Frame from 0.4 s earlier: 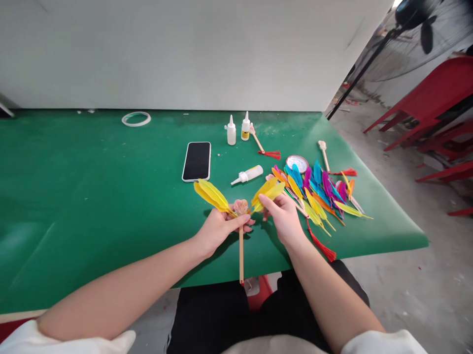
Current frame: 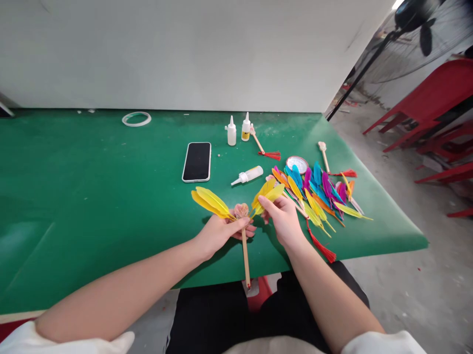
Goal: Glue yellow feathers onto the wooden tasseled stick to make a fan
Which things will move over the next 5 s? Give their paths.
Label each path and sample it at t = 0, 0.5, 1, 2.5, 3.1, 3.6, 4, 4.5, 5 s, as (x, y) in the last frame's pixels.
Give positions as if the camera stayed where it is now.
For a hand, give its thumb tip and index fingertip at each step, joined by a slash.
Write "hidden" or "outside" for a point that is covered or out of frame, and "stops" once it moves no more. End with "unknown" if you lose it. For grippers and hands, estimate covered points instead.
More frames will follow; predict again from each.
golden yellow feather: (264, 191) (261, 190) (262, 192) (263, 194) (261, 196) (264, 195) (262, 192) (264, 194) (273, 193)
left hand: (252, 217)/(251, 221) (250, 216)/(249, 219) (250, 217)/(250, 220) (250, 218)/(250, 221) (250, 215)/(247, 221) (250, 215)/(251, 213) (253, 220)/(247, 199) (252, 219)/(246, 197) (247, 212)/(240, 192)
right hand: (260, 196)/(262, 205) (264, 195)/(264, 211) (263, 195)/(264, 214) (258, 198)/(259, 210) (254, 201)/(256, 214) (258, 198)/(258, 210) (247, 209)/(248, 214) (247, 211)/(248, 216) (250, 208)/(246, 209)

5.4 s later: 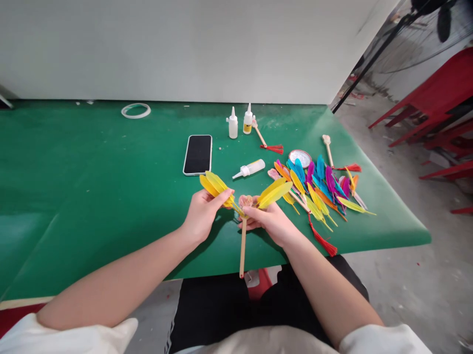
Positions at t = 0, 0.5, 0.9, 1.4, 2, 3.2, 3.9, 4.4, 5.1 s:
golden yellow feather: (272, 188) (271, 187) (271, 187) (268, 185) (265, 177) (275, 190) (274, 191) (274, 191) (270, 186)
left hand: (232, 190)/(232, 192) (234, 191)/(231, 192) (233, 190)/(232, 192) (227, 184)/(227, 187) (243, 197)/(241, 186) (250, 210)/(250, 205) (250, 209)/(250, 206) (250, 210)/(249, 207) (247, 203)/(246, 208)
right hand: (244, 207)/(243, 207) (239, 212)/(240, 210) (240, 212)/(240, 210) (240, 211)/(239, 211) (249, 199)/(244, 203) (254, 197)/(254, 202) (254, 198)/(253, 203) (252, 198)/(251, 203) (256, 196)/(255, 199)

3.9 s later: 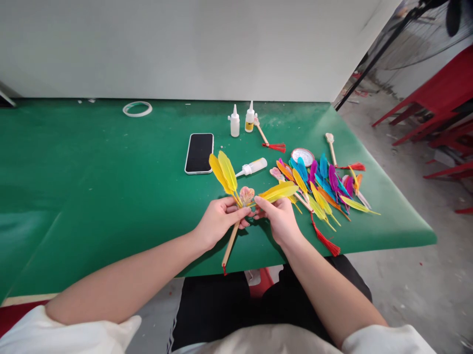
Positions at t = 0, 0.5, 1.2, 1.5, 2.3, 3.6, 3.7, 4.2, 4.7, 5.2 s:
wooden tasseled stick with yellow feathers: (242, 212) (242, 212) (239, 212) (239, 211) (239, 213) (244, 217) (244, 217) (246, 217) (250, 222) (250, 225)
left hand: (252, 209)/(252, 205) (252, 209)/(251, 206) (249, 202)/(248, 207) (249, 202)/(247, 207) (251, 203)/(248, 210) (257, 217)/(256, 209) (257, 218)/(257, 208) (256, 218)/(258, 203) (259, 225)/(262, 210) (265, 220)/(264, 221)
right hand: (256, 197)/(255, 202) (254, 197)/(253, 202) (258, 195)/(257, 198) (262, 192)/(262, 195) (276, 186)/(268, 186) (281, 191)/(278, 193) (279, 193)/(276, 193) (275, 196)/(272, 196) (272, 191)/(270, 193) (265, 195)/(265, 197)

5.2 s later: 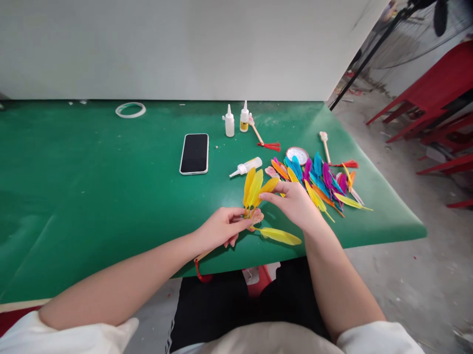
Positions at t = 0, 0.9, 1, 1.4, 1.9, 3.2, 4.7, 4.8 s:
wooden tasseled stick with yellow feathers: (245, 224) (246, 223) (246, 223) (235, 208) (243, 211) stops
golden yellow feather: (268, 189) (262, 187) (261, 187) (222, 167) (214, 180) (210, 196) (214, 200) (214, 200)
white glue bottle with yellow label: (249, 165) (249, 165) (249, 165) (249, 165) (249, 165) (257, 139) (305, 141) (305, 140)
left hand: (259, 218)/(260, 219) (258, 219)/(258, 221) (258, 218)/(258, 222) (241, 197)/(243, 191) (233, 203)/(232, 198) (221, 194)/(219, 188) (282, 211)/(281, 210) (289, 219)/(290, 217)
right hand: (260, 194)/(260, 196) (258, 195)/(260, 202) (256, 196)/(258, 203) (275, 192)/(277, 197) (242, 225)/(246, 221) (268, 152)/(264, 145) (298, 153)/(286, 147) (300, 152)/(287, 147)

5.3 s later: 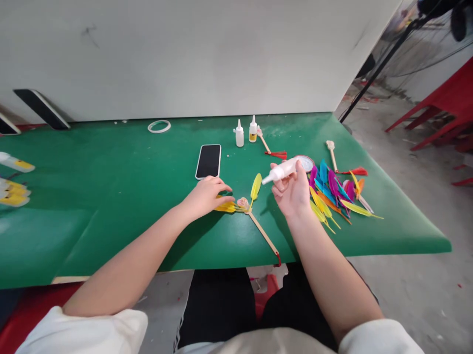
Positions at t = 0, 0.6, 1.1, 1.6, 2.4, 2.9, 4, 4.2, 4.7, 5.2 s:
white glue bottle with yellow label: (285, 170) (260, 180) (254, 183) (257, 182) (255, 184) (256, 184) (257, 184) (255, 184) (274, 178) (270, 180)
left hand: (235, 197)/(232, 191) (235, 202)/(233, 205) (234, 199)/(232, 202) (234, 203)/(234, 206) (236, 201)/(238, 202) (235, 201)/(236, 203) (234, 201)/(237, 202) (235, 202)/(238, 202) (231, 197)/(240, 194) (231, 197)/(240, 194)
right hand: (300, 158)/(283, 163) (259, 173)/(255, 180) (247, 185)/(251, 183) (248, 184)/(252, 182) (246, 184)/(250, 185) (248, 184)/(252, 186) (250, 181)/(254, 186) (249, 181)/(253, 185) (271, 171)/(270, 177) (264, 175)/(266, 178)

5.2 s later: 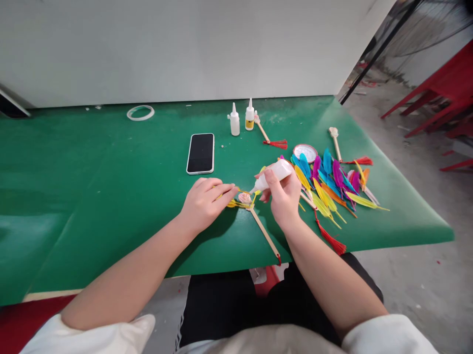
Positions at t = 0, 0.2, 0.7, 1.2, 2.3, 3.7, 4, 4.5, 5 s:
golden yellow feather: (225, 193) (226, 192) (223, 190) (214, 183) (224, 198) (221, 195) stops
white glue bottle with yellow label: (273, 174) (271, 175) (290, 165) (277, 158) (267, 162) stops
left hand: (229, 194)/(238, 191) (230, 195)/(238, 191) (224, 192)/(235, 189) (218, 181)/(221, 174) (232, 192)/(231, 195) (220, 182)/(222, 178) (223, 190)/(225, 182) (223, 198)/(227, 180) (224, 194)/(228, 184)
right hand: (267, 169)/(268, 171) (265, 170)/(266, 172) (286, 157)/(286, 158) (275, 165)/(288, 162) (258, 199)/(247, 197) (251, 207)/(238, 204) stops

